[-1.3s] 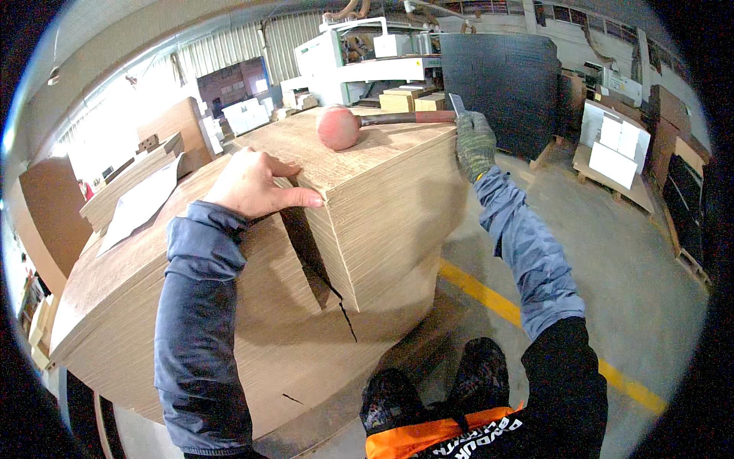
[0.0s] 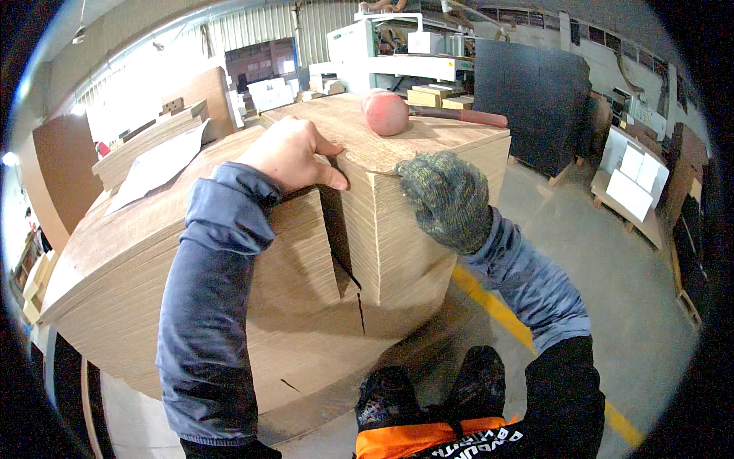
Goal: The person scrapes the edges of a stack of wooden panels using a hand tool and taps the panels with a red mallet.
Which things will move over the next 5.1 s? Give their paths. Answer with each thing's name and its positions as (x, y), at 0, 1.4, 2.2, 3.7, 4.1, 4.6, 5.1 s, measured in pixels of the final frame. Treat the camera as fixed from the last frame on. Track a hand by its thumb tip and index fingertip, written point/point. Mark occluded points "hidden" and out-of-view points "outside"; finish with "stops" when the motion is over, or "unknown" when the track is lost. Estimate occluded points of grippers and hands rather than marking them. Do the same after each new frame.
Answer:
small metal scraper blade: (390, 173) (379, 179) (370, 252) (383, 184) (395, 179) stops
right hand: (415, 193)/(400, 170) (413, 197)/(396, 176) (417, 216)/(409, 201) (426, 201)/(402, 182) (421, 196)/(402, 176) (423, 201)/(403, 182) (424, 194)/(412, 178)

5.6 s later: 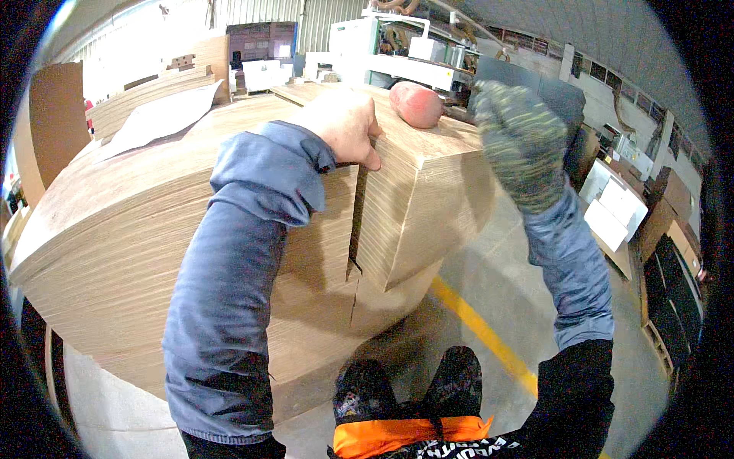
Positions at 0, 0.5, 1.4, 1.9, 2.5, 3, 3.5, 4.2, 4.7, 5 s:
small metal scraper blade: (428, 177) (425, 179) (412, 175) (414, 175) (415, 166) (415, 169) (394, 233) (394, 218) (378, 314) (379, 248)
right hand: (482, 136)/(475, 118) (444, 191)/(437, 178) (439, 191)/(423, 175) (439, 182)/(430, 160) (442, 171)/(440, 155) (459, 201)/(436, 174) (438, 245)/(422, 226) (430, 264)/(406, 235) (397, 321)/(383, 303) (407, 282)/(387, 263)

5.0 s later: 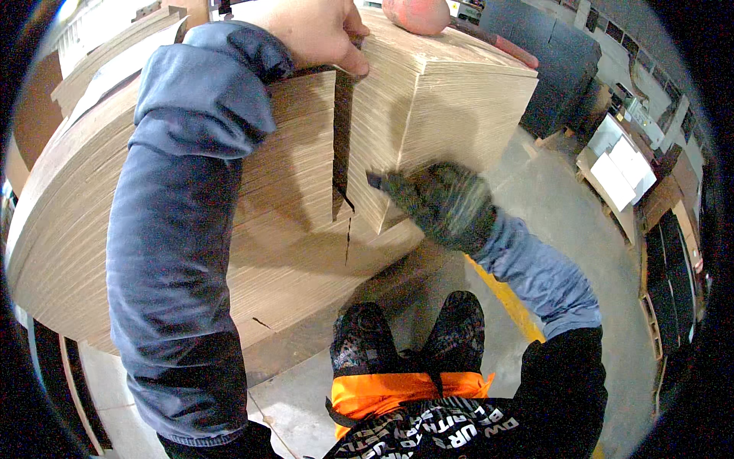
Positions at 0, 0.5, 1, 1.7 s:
small metal scraper blade: (376, 180) (401, 147) (400, 109) (381, 255)
left hand: (372, 66)/(363, 35) (352, 68)/(354, 38) (346, 68)/(353, 35) (347, 63)/(354, 33)
right hand: (410, 221)/(385, 199) (442, 162)/(431, 142) (453, 127)/(431, 100) (418, 244)/(390, 236)

